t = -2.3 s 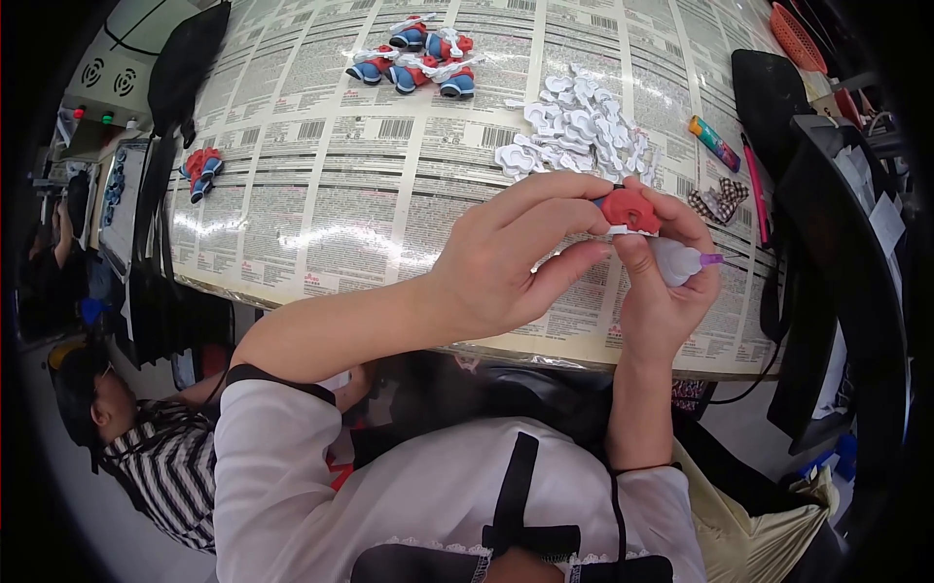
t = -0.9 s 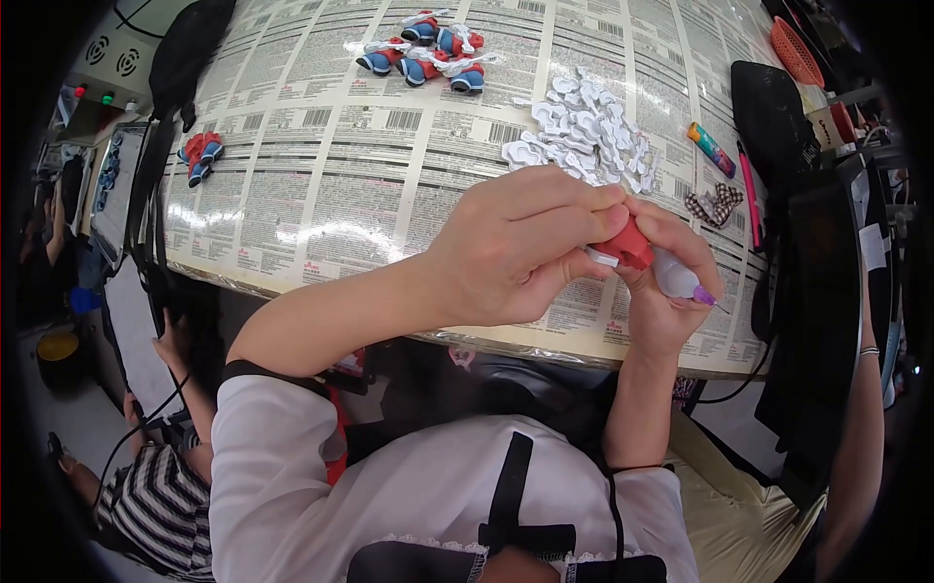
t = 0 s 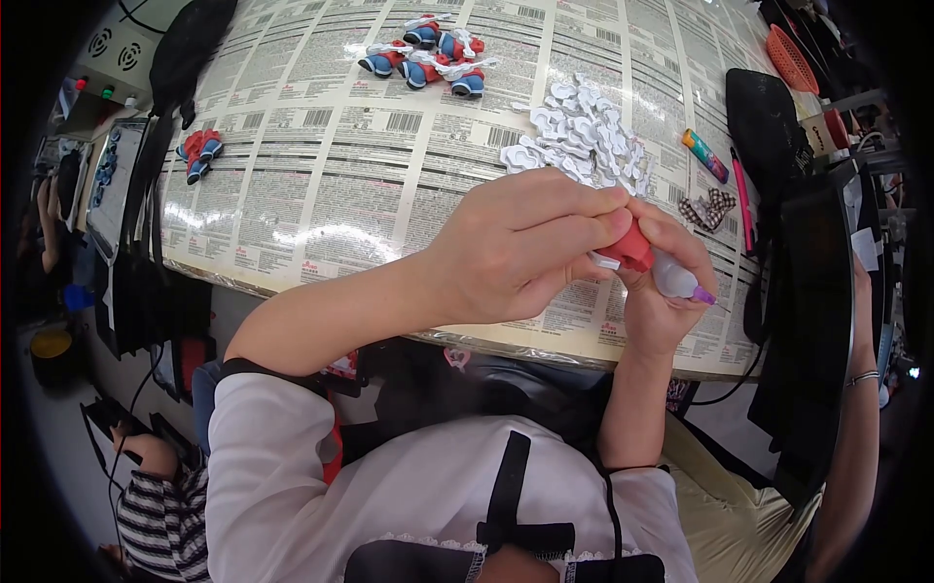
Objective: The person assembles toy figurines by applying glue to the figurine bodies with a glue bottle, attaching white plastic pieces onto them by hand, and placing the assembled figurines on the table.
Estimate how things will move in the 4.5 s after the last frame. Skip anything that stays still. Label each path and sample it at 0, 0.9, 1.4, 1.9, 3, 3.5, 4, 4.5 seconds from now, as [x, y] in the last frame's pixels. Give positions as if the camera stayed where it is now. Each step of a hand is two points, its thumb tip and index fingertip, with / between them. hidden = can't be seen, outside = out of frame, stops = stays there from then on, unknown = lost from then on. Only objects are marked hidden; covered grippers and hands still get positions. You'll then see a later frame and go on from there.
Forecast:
glue bottle with purple nozzle: [676, 278] [671, 248] [674, 252] [673, 250] [684, 255] [674, 253] stops
red and blue figurine with white piece: [625, 245] [441, 47] [431, 42] stops
red and blue figurine: [209, 144] [209, 144] [251, 140] [295, 137] [605, 169] [606, 179] [606, 174] [602, 182]
red and blue figurine: [190, 144] [190, 144] [235, 128] [281, 115] [290, 110] stops
left hand: [593, 264]/[615, 223] [455, 47]/[439, 56] [226, 115]/[214, 109] [314, 141]/[294, 115] [584, 222]/[593, 155] [586, 234]/[597, 166] [589, 228]/[592, 161] [578, 229]/[590, 167]
right hand: [610, 263]/[640, 224] [621, 219]/[638, 195] [626, 222]/[637, 204] [623, 220]/[636, 204] [680, 268]/[695, 235] [665, 267]/[688, 234] stops

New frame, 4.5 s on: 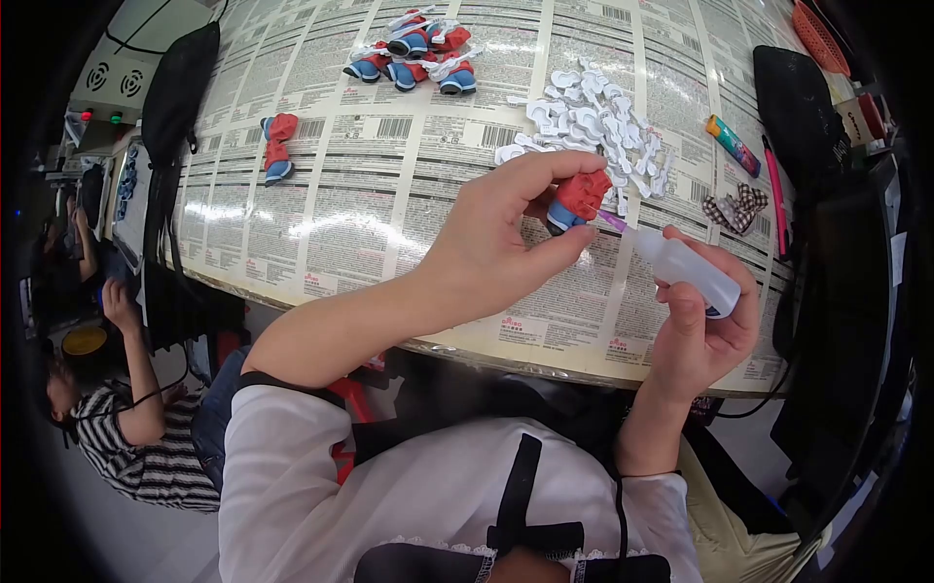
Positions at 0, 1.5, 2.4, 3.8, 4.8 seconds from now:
glue bottle with purple nozzle: [686, 270] [656, 258] [675, 252] [660, 252] [683, 276]
red and blue figurine: [579, 200] [503, 132] [584, 210] [594, 228] [608, 241]
white guitar-shaped plastic piece: hidden [626, 233] [580, 214] [592, 214] [624, 243]
left hand: [581, 237]/[594, 166] [538, 141]/[523, 94] [584, 260]/[604, 177] [581, 216]/[605, 189] [588, 257]/[591, 233]
right hand: [670, 289]/[701, 249] [645, 258]/[660, 256] [607, 232]/[630, 221] [632, 219]/[615, 204] [610, 249]/[650, 211]

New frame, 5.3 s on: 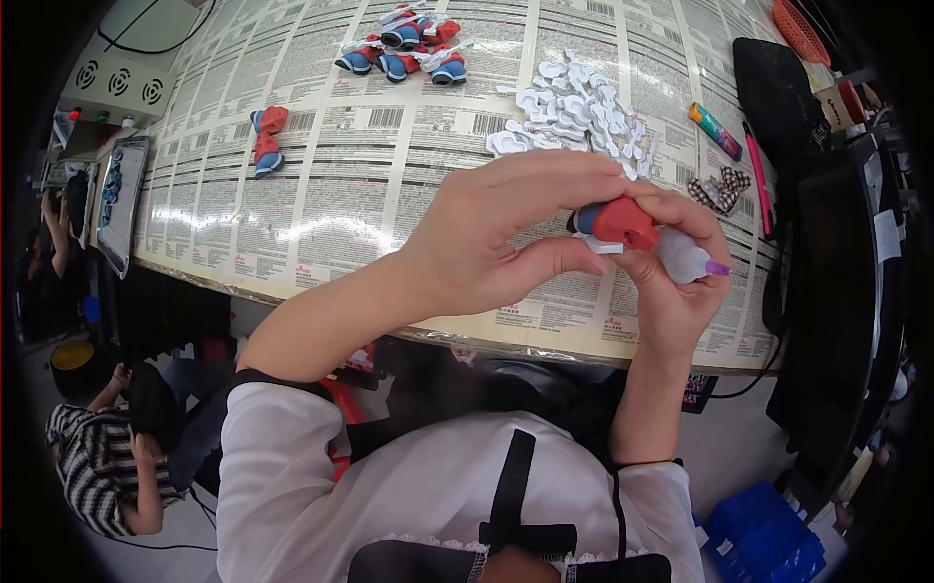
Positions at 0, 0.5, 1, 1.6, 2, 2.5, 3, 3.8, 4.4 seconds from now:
glue bottle with purple nozzle: [683, 257] [673, 278] [674, 278] [675, 259] [672, 255] [687, 238] [660, 236] [667, 240] [682, 220]
red and blue figurine: [616, 223] [612, 241] [615, 242] [618, 221] [614, 214] [564, 140] [390, 94] [360, 87] [360, 87]
red and blue figurine: [267, 154] [267, 154] [267, 154] [267, 154] [267, 154] [267, 154] [267, 154] [256, 163] [571, 154]
white guitar-shaped plastic piece: [604, 245] [592, 258] [593, 259] [597, 241] [595, 234] [571, 137] [403, 87] [360, 74] [360, 74]
left hand: [586, 248]/[610, 192] [576, 259]/[608, 207] [576, 260]/[609, 209] [585, 248]/[614, 191] [588, 242]/[616, 174] [538, 121]/[565, 141] [391, 81]/[380, 76] [294, 150]/[272, 140] [580, 178]/[586, 136]
right hand: [610, 251]/[646, 205] [603, 252]/[628, 219] [605, 254]/[630, 220] [602, 240]/[633, 200] [601, 231]/[633, 191] [629, 210]/[653, 184] [609, 219]/[617, 204] [618, 219]/[631, 199] [664, 231]/[683, 201]

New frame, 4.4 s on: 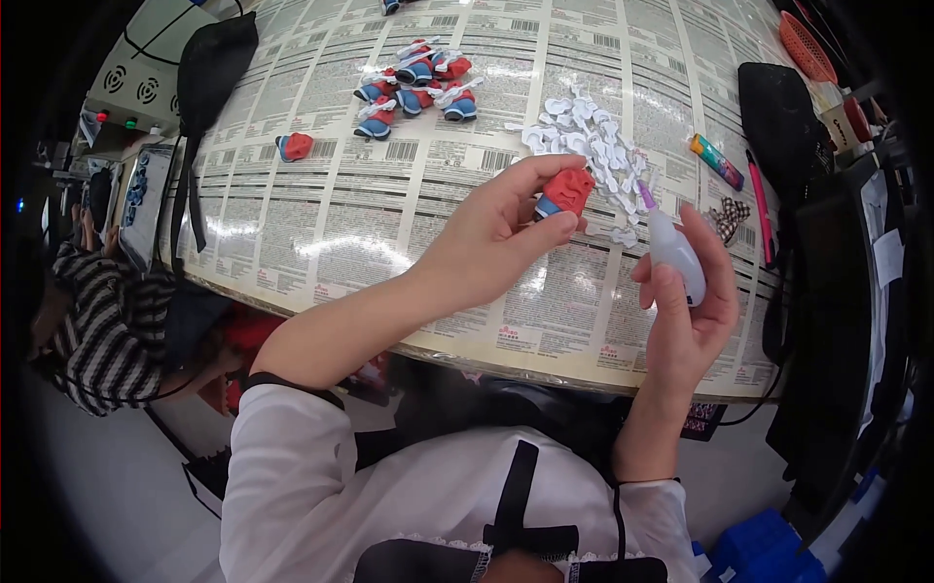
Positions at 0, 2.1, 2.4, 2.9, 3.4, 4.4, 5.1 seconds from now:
glue bottle with purple nozzle: [673, 254] [668, 269] [674, 277] [632, 253] [613, 271] [652, 256] [645, 259]
red and blue figurine: [565, 194] hidden [565, 206] [533, 160] [542, 164] [574, 215] [579, 225]
white guitar-shaped plastic piece: [625, 236] hidden hidden [608, 231] [596, 231] [563, 230] [569, 235]
right hand: [655, 265]/[676, 236] [652, 278]/[679, 249] [651, 285]/[686, 259] [625, 248]/[634, 236] [615, 281]/[624, 271] [595, 247]/[612, 235] [594, 245]/[611, 225]

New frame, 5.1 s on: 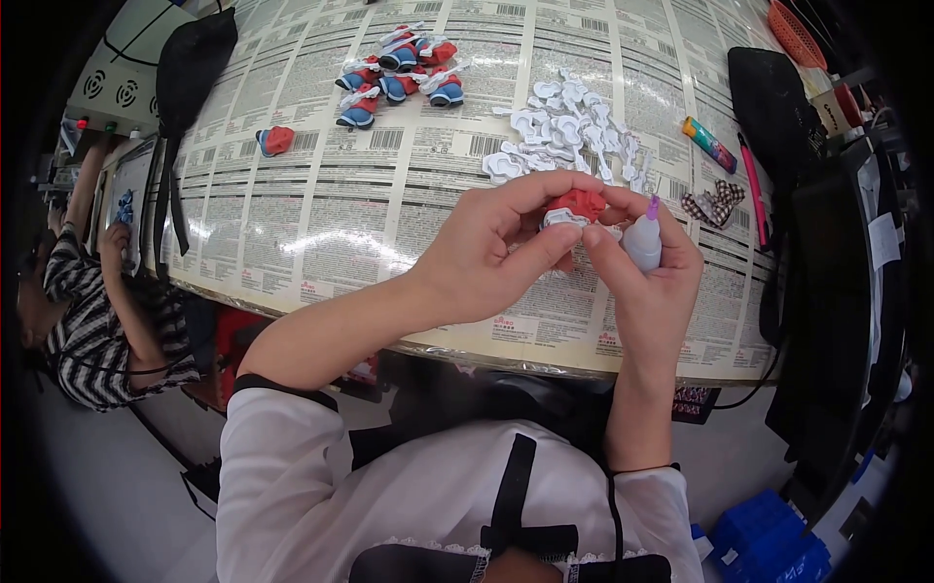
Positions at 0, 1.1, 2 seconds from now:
glue bottle with purple nozzle: [644, 242] [645, 244] [667, 264]
red and blue figurine: [576, 208] [586, 213] [612, 223]
white guitar-shaped plastic piece: [566, 219] [589, 227] [603, 242]
left hand: [572, 235]/[594, 183] [582, 245]/[609, 184] [580, 260]/[579, 234]
right hand: [591, 229]/[607, 207] [593, 239]/[606, 197] [604, 245]/[636, 205]

